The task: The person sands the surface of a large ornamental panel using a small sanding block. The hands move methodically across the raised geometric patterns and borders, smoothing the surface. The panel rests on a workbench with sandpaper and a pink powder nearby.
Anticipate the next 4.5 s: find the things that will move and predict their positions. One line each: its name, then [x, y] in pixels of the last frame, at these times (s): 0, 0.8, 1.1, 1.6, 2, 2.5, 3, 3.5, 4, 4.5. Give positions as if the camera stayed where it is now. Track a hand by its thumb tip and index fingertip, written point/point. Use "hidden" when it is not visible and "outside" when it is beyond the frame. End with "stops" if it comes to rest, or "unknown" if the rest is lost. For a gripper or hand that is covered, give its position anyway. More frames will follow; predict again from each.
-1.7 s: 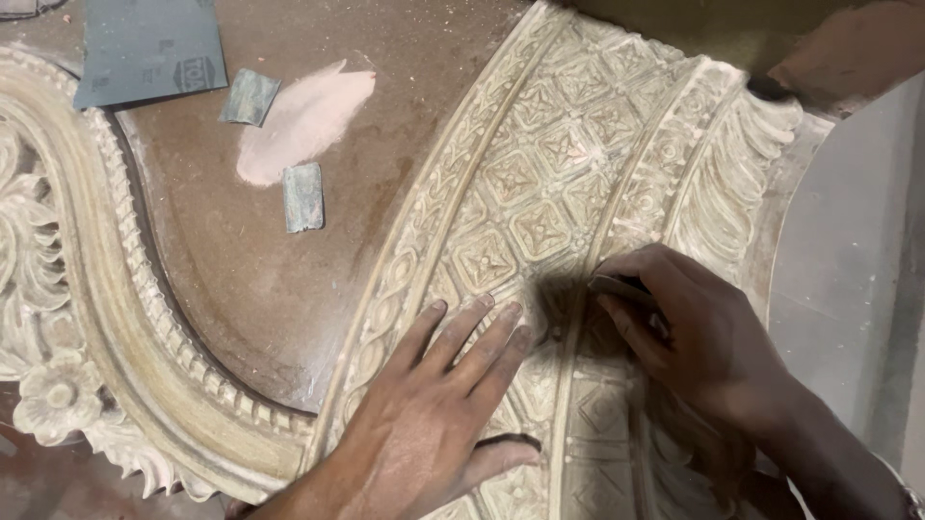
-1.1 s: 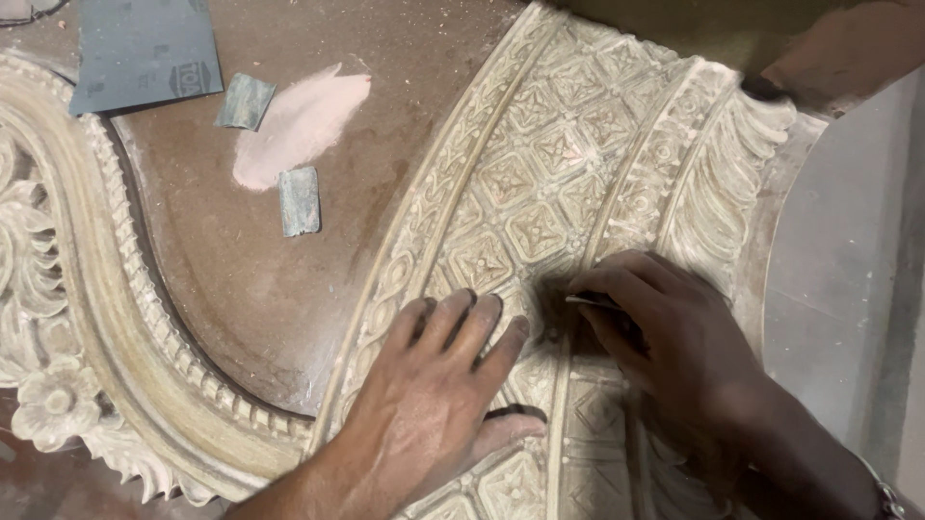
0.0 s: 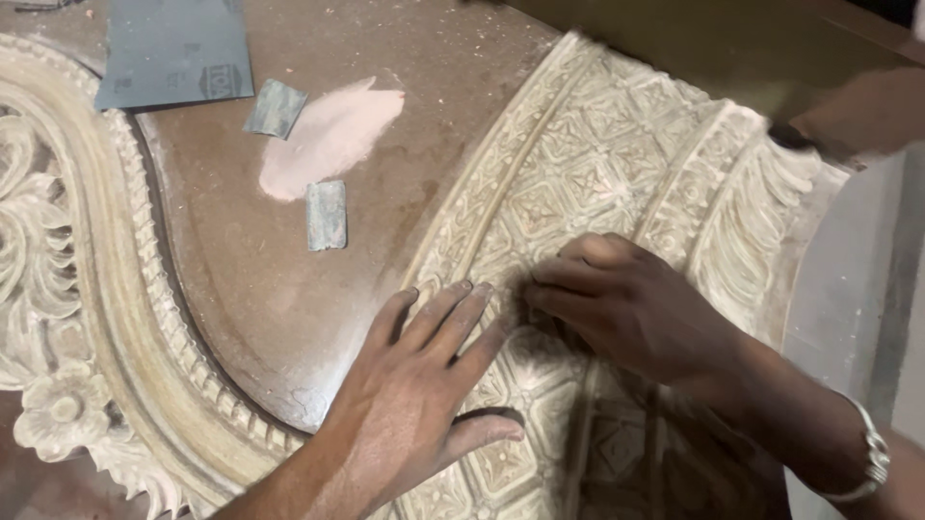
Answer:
small folded gray sandpaper piece: [523, 289] [500, 281] [504, 291] [526, 297] [554, 280] [532, 292] [514, 299] hidden hidden hidden
left hand: [519, 436]/[490, 324] [512, 418]/[479, 310] [516, 410]/[477, 313] [502, 406]/[470, 313] [529, 413]/[498, 297] [488, 401]/[466, 340] [491, 396]/[470, 334] [486, 393]/[471, 333] [507, 401]/[482, 310] [521, 400]/[499, 300]
right hand: [541, 319]/[522, 293] [514, 284]/[516, 289] [509, 295]/[513, 296] [544, 328]/[530, 307] [555, 301]/[588, 299] [532, 308]/[529, 290] [525, 293]/[520, 305] [529, 291]/[528, 309] [520, 278]/[542, 298] [538, 262]/[533, 268]

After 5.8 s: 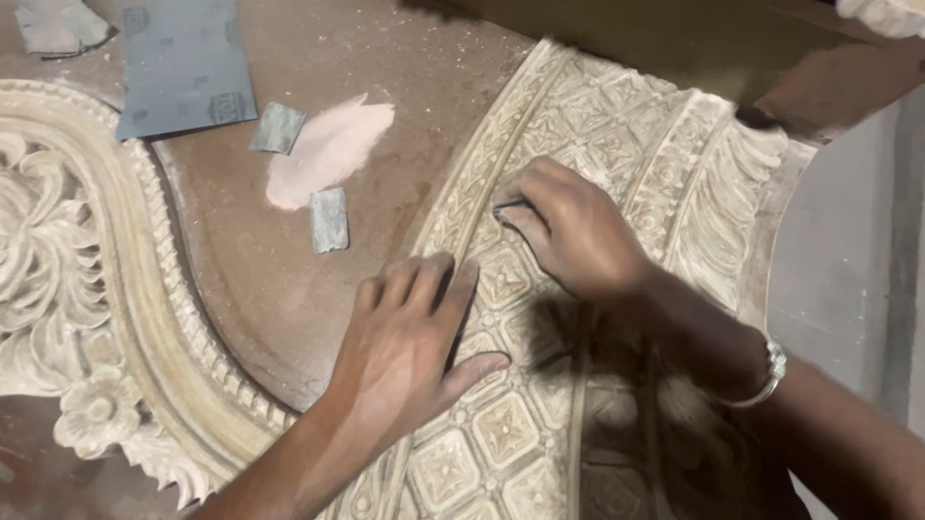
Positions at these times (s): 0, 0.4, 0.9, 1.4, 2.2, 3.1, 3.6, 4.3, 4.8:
small folded gray sandpaper piece: [509, 204] [504, 211] [499, 220] [494, 229] [499, 230] [549, 226] [542, 215] [533, 199] [517, 210]
left hand: [505, 360]/[461, 264] [497, 335]/[459, 266] [496, 340]/[464, 260] [491, 330]/[456, 280] [497, 327]/[475, 257] [528, 321]/[502, 233] [530, 325]/[492, 233] [506, 307]/[480, 258] [508, 325]/[482, 260]
right hand: [500, 216]/[504, 211] [500, 231]/[484, 219] [508, 236]/[485, 222] [504, 239]/[484, 242] [500, 264]/[483, 218] [538, 243]/[537, 233] [540, 247]/[547, 262] [528, 217]/[535, 221] [513, 219]/[524, 225]

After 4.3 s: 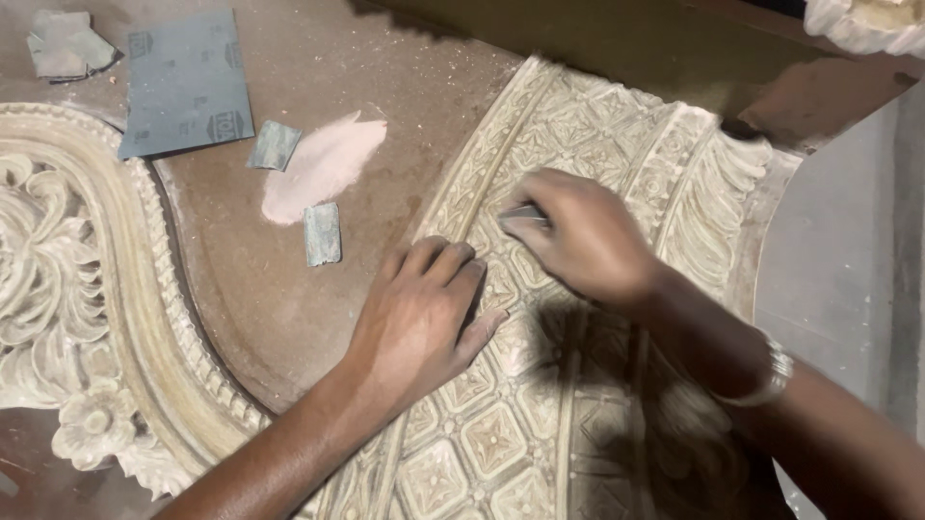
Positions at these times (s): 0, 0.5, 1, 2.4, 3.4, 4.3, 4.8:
small folded gray sandpaper piece: [522, 212] [506, 222] [504, 194] [536, 248] [523, 220] [562, 221] [547, 217]
left hand: [495, 317]/[470, 269] [497, 334]/[472, 271] [496, 349]/[471, 275] [482, 348]/[468, 271] [502, 349]/[478, 267] [523, 346]/[495, 266] [530, 370]/[513, 284]
right hand: [517, 229]/[524, 233] [502, 231]/[513, 237] [505, 196]/[516, 196] [504, 252]/[517, 260] [533, 228]/[537, 231] [558, 230]/[564, 232] [543, 223]/[542, 223]

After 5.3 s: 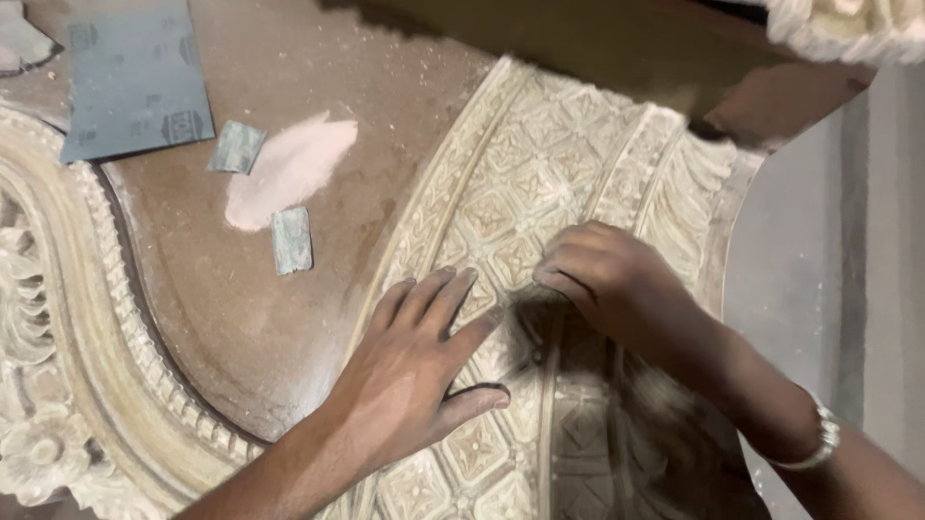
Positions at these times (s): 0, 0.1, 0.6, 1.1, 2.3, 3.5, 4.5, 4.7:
small folded gray sandpaper piece: [546, 269] [541, 265] [519, 248] hidden [565, 279] [523, 230] [531, 231] [577, 212]
left hand: [506, 405]/[488, 315] [502, 405]/[483, 317] [499, 359]/[468, 273] [477, 347]/[451, 299] [521, 303]/[530, 283] [476, 306]/[473, 274] [515, 344]/[506, 279] [519, 349]/[510, 275]
right hand: [535, 282]/[540, 281] [524, 297]/[521, 295] [514, 266]/[514, 265] [515, 265]/[506, 268] [578, 298]/[565, 272] [494, 261]/[502, 246] [518, 229]/[539, 230] [565, 229]/[571, 227]

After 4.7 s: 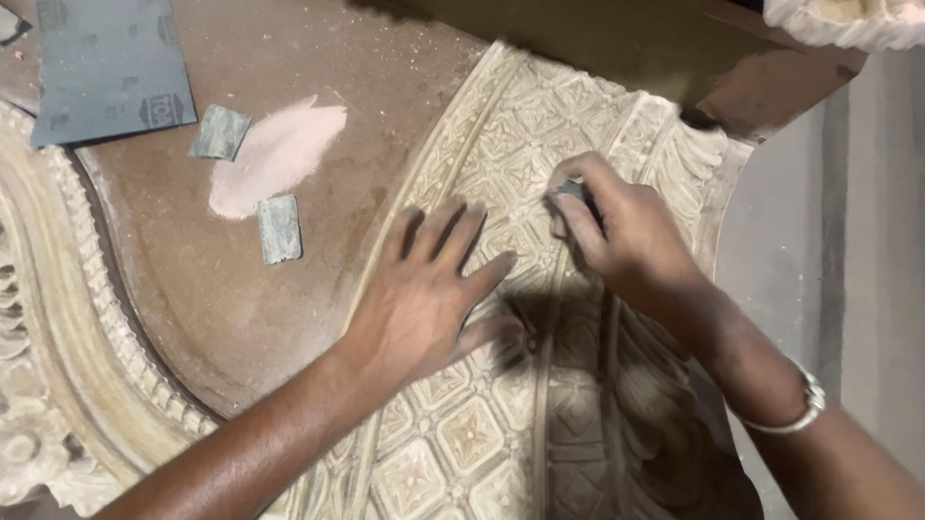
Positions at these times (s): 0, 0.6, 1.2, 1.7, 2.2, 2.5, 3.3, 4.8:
small folded gray sandpaper piece: [569, 192] [535, 239] [510, 241] [545, 253] hidden hidden hidden [498, 185]
left hand: [511, 330]/[501, 256] [488, 306]/[485, 248] [497, 300]/[484, 244] [512, 340]/[486, 237] [512, 343]/[491, 242] [511, 342]/[490, 241] [509, 340]/[486, 240] [486, 269]/[446, 177]
right hand: [557, 209]/[563, 208] [537, 245]/[534, 238] [533, 249]/[520, 241] [545, 273]/[543, 266] [548, 290]/[544, 283] [550, 290]/[542, 272] [563, 283]/[568, 292] [508, 197]/[502, 193]

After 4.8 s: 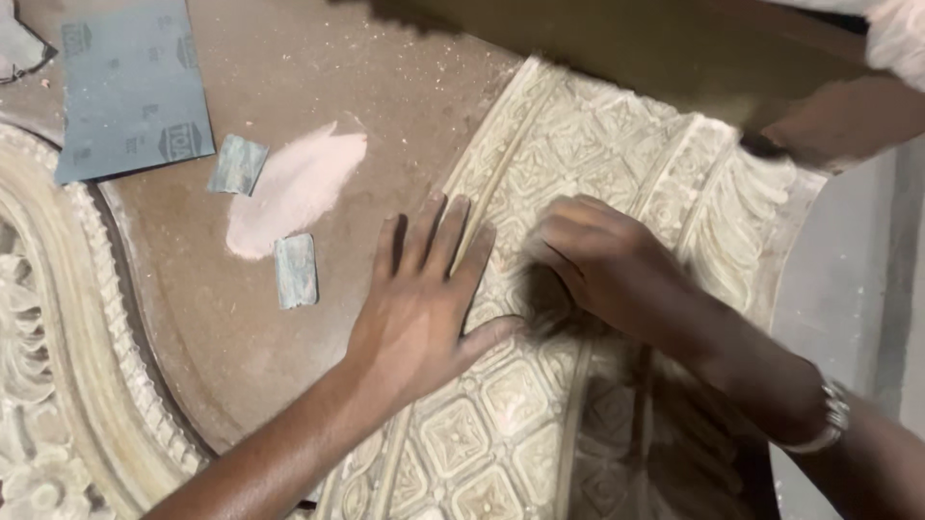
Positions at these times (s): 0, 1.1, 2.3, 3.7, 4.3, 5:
small folded gray sandpaper piece: [532, 246] hidden [531, 237] [500, 208] [514, 185] [513, 221]
left hand: [516, 333]/[476, 231] [489, 334]/[452, 266] [496, 340]/[463, 250] [504, 332]/[478, 245] [508, 315]/[457, 245] [511, 321]/[473, 233]
right hand: [542, 258]/[536, 254] [525, 246]/[507, 243] [511, 271]/[520, 230] [505, 223]/[503, 214] [542, 202]/[523, 187] [511, 232]/[515, 221]

